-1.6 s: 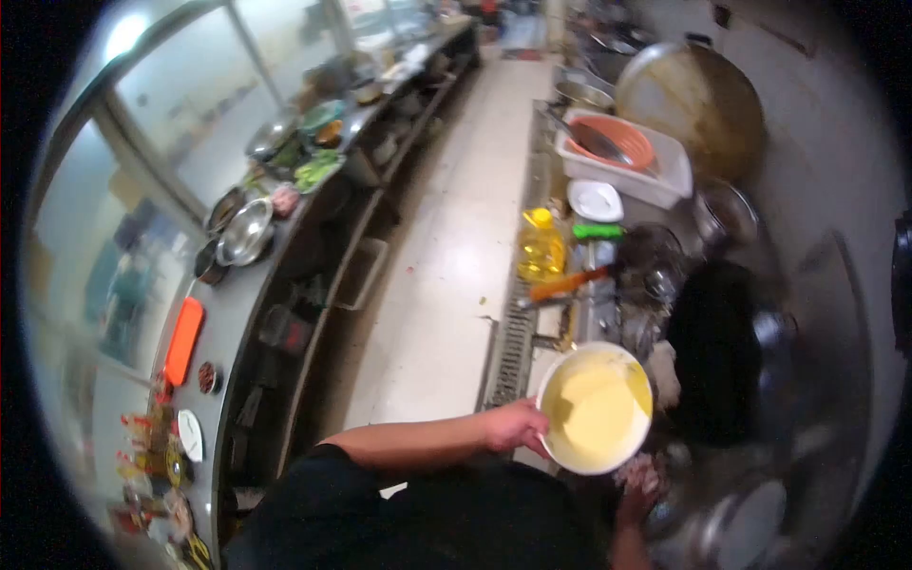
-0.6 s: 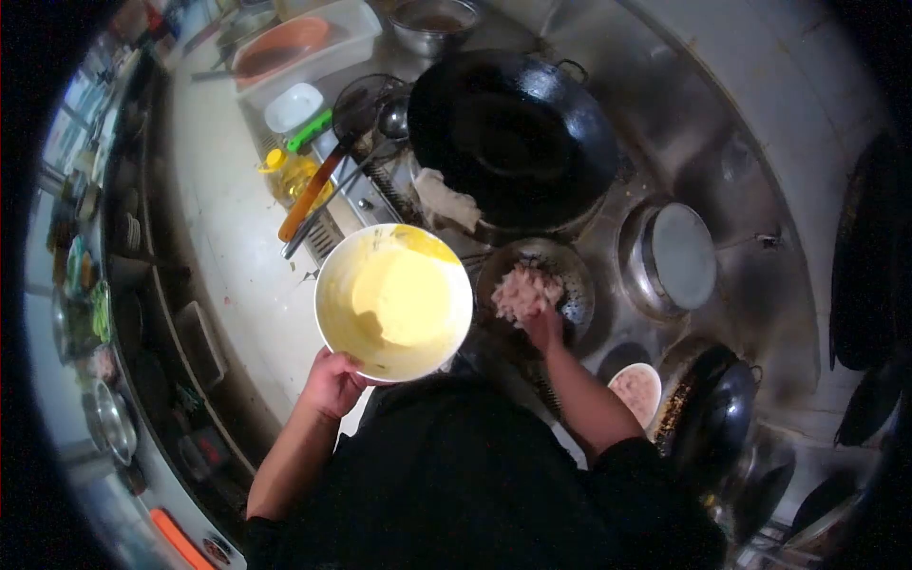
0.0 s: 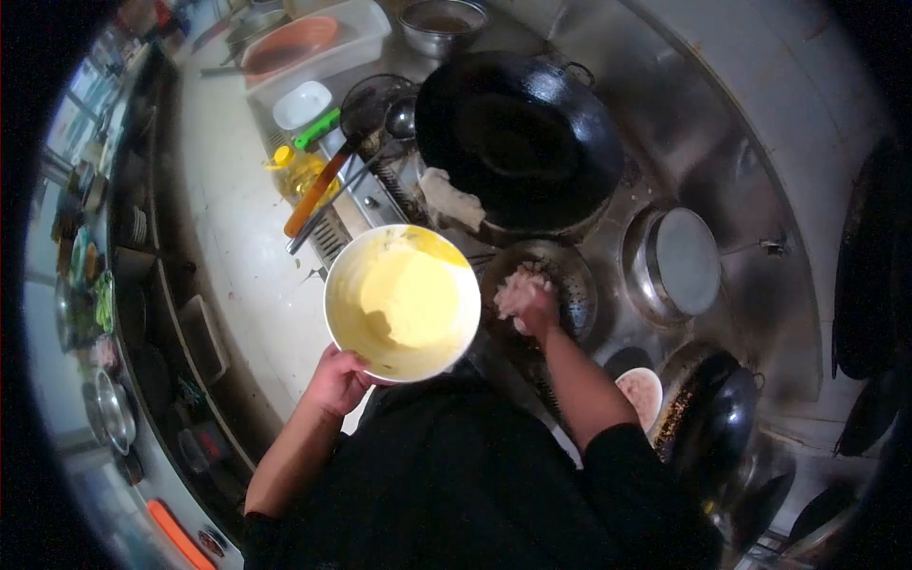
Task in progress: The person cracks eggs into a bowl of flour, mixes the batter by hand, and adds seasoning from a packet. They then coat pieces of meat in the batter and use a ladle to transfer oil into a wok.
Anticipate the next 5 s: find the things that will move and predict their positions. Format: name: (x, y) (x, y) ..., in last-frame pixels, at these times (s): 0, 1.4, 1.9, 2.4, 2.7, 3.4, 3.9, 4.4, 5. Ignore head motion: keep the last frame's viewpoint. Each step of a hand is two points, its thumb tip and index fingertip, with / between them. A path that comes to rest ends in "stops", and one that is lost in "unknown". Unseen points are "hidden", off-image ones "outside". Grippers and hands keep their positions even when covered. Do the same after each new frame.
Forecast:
white bowl of yellow batter: (402, 304) (414, 312) (421, 305) (449, 298) (456, 297) (488, 297) (428, 286) (404, 277) (389, 275)
handful of raw meat pieces: (523, 294) (525, 298) (526, 298) (562, 300) (572, 297) (548, 276) (555, 285) (527, 297) (527, 297)
left hand: (363, 360)/(376, 332) (375, 366)/(389, 339) (381, 359)/(397, 333) (405, 347)/(428, 323) (412, 342)/(432, 319) (445, 335)/(464, 313) (386, 328)/(407, 309) (362, 322)/(384, 304) (347, 322)/(367, 302)
right hand: (514, 297)/(514, 282) (531, 304)/(539, 287) (520, 299)/(518, 293) (561, 294)/(572, 277) (570, 292)/(580, 273) (543, 277)/(541, 241) (557, 282)/(560, 267) (558, 281)/(550, 273) (547, 289)/(551, 285)

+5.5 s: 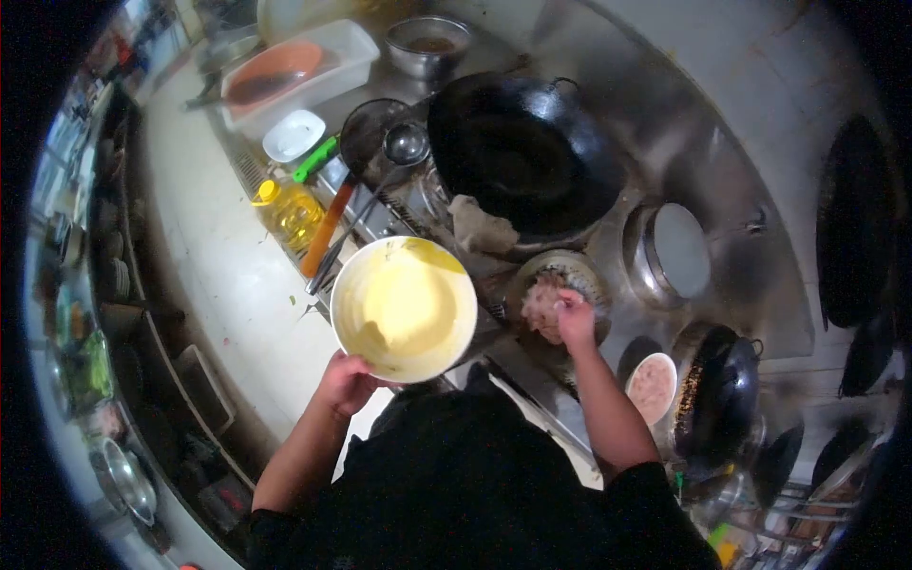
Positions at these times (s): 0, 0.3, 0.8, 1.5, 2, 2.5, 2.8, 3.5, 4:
white bowl of yellow batter: (403, 309) (333, 312) (209, 306) (176, 247) (185, 225) stops
long-handled steel ladle: (376, 194) (376, 194) (376, 194) (370, 154) (438, 39) (453, 49) (452, 53) (439, 50) (420, 37)
left hand: (371, 364)/(386, 338) (309, 376)/(325, 346) (194, 358)/(208, 333) (154, 287)/(173, 270) (164, 266)/(182, 250) stops
right hand: (559, 302)/(559, 295) (493, 289)/(485, 296) (351, 260)/(348, 263) (322, 225)/(326, 218) (400, 65)/(404, 63) (424, 76)/(429, 75) (422, 76)/(426, 76) (418, 60)/(418, 63) (409, 39)/(412, 40)

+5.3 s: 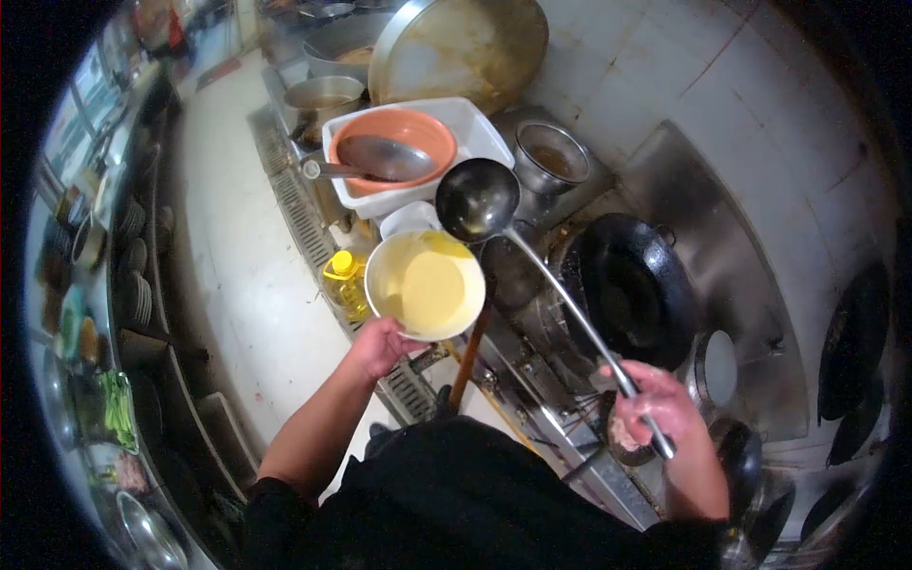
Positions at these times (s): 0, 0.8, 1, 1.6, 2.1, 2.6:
white bowl of yellow batter: (425, 285) (420, 274) (421, 274) (425, 273) (403, 282) (369, 330)
long-handled steel ladle: (530, 256) (492, 268) (494, 271) (517, 278) (553, 290) (507, 318)
left hand: (400, 325)/(417, 309) (394, 312)/(414, 294) (395, 311)/(413, 294) (400, 313)/(420, 296) (379, 329)/(397, 308) (343, 382)/(363, 356)
right hand: (635, 406)/(609, 373) (606, 416)/(602, 382) (604, 414)/(600, 379) (605, 419)/(593, 388) (596, 376)/(577, 359) (491, 381)/(489, 379)

